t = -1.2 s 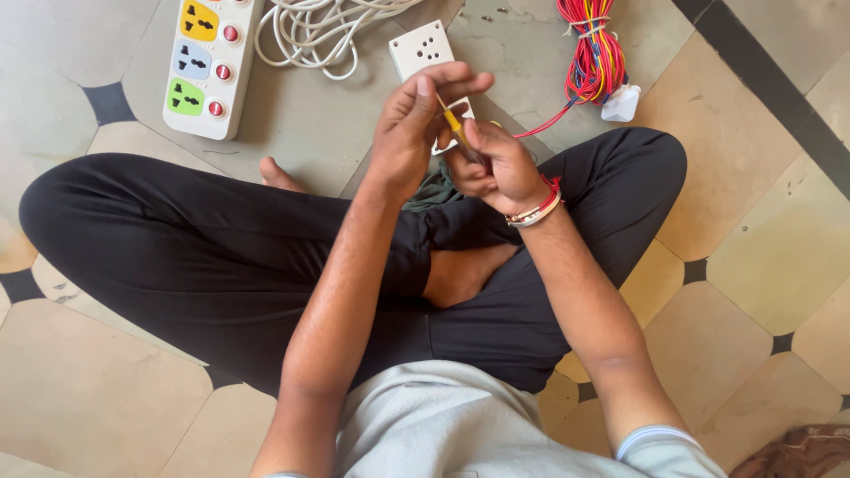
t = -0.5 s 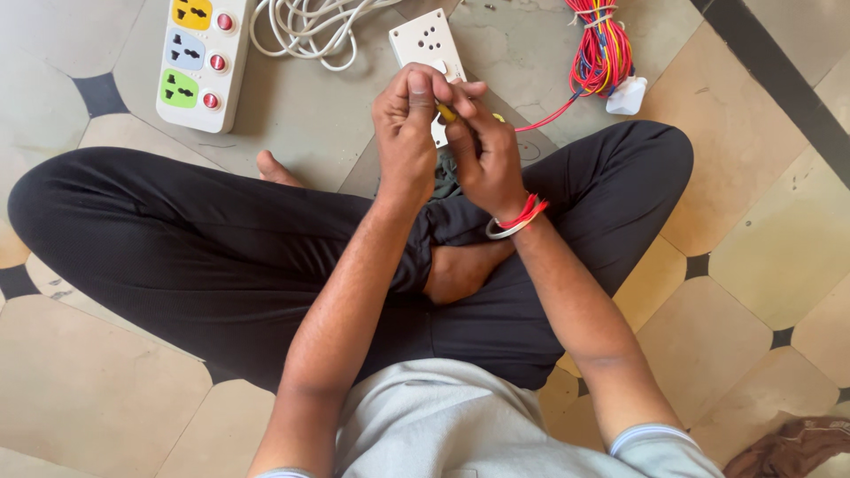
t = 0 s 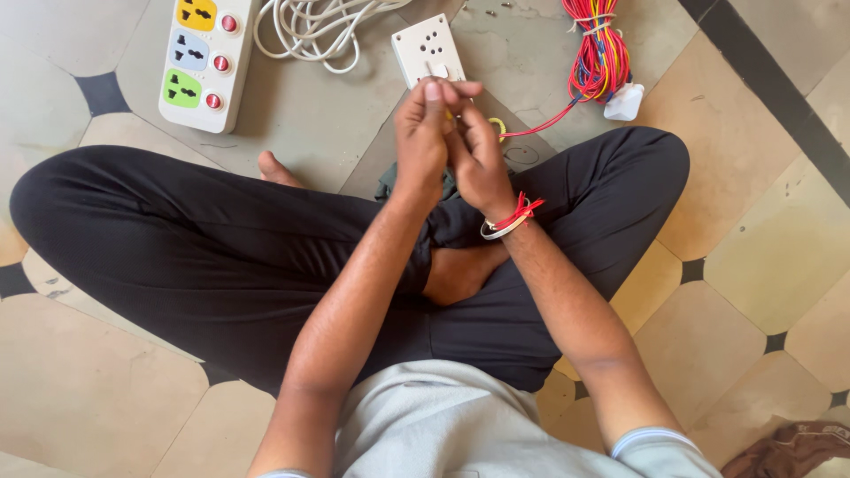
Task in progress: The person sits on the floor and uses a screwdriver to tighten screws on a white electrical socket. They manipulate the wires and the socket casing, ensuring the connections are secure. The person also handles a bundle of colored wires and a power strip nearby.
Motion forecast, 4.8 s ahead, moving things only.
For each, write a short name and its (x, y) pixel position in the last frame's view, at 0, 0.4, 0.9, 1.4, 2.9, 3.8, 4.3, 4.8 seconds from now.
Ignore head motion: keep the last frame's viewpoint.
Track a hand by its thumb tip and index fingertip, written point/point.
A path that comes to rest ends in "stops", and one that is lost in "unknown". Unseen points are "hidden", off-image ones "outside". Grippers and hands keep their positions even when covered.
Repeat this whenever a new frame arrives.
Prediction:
yellow-handled screwdriver: (449, 117) (421, 130) (431, 119) (499, 103) (488, 117) (499, 126) (498, 147) (506, 129)
left hand: (433, 82)/(455, 102) (410, 93)/(423, 107) (414, 74)/(439, 89) (487, 123)/(486, 102) (480, 127)/(472, 139) (483, 128)/(499, 103) (488, 142)/(491, 144) (480, 126)/(483, 118)
right hand: (442, 124)/(436, 91) (420, 139)/(414, 112) (442, 132)/(424, 112) (507, 106)/(502, 86) (518, 87)/(503, 95) (535, 111)/(512, 104) (524, 150)/(511, 146) (486, 131)/(472, 124)

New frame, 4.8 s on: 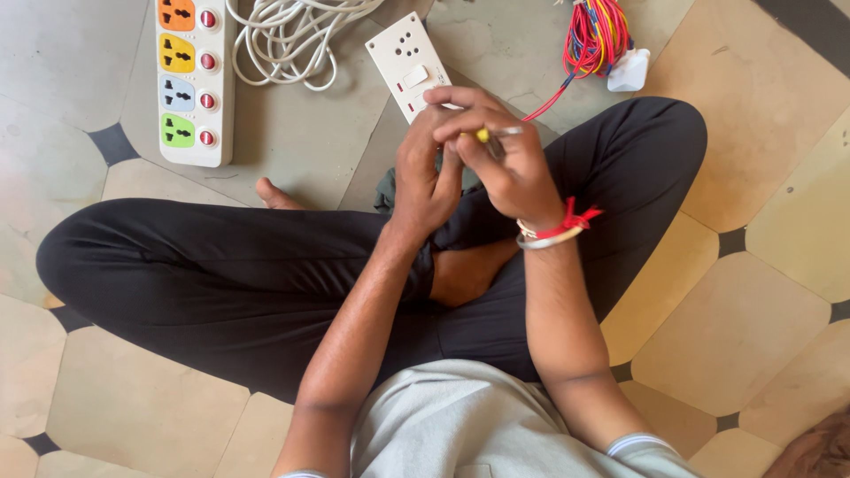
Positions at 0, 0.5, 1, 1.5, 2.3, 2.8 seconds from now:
yellow-handled screwdriver: (483, 134) (488, 91) (473, 111) (475, 107) (451, 2) outside
white socket box with two switches: (417, 80) (412, 84) (412, 97) (399, 106) (400, 121) (405, 120)
left hand: (461, 132)/(465, 122) (410, 102)/(378, 91) (406, 91)/(389, 79) (390, 85)/(372, 73) (340, 93)/(371, 79) (347, 92)/(380, 96)
right hand: (462, 140)/(449, 134) (451, 96)/(476, 83) (440, 137)/(458, 109) (446, 123)/(450, 99) (451, 10)/(452, 9) (435, 8)/(445, 2)

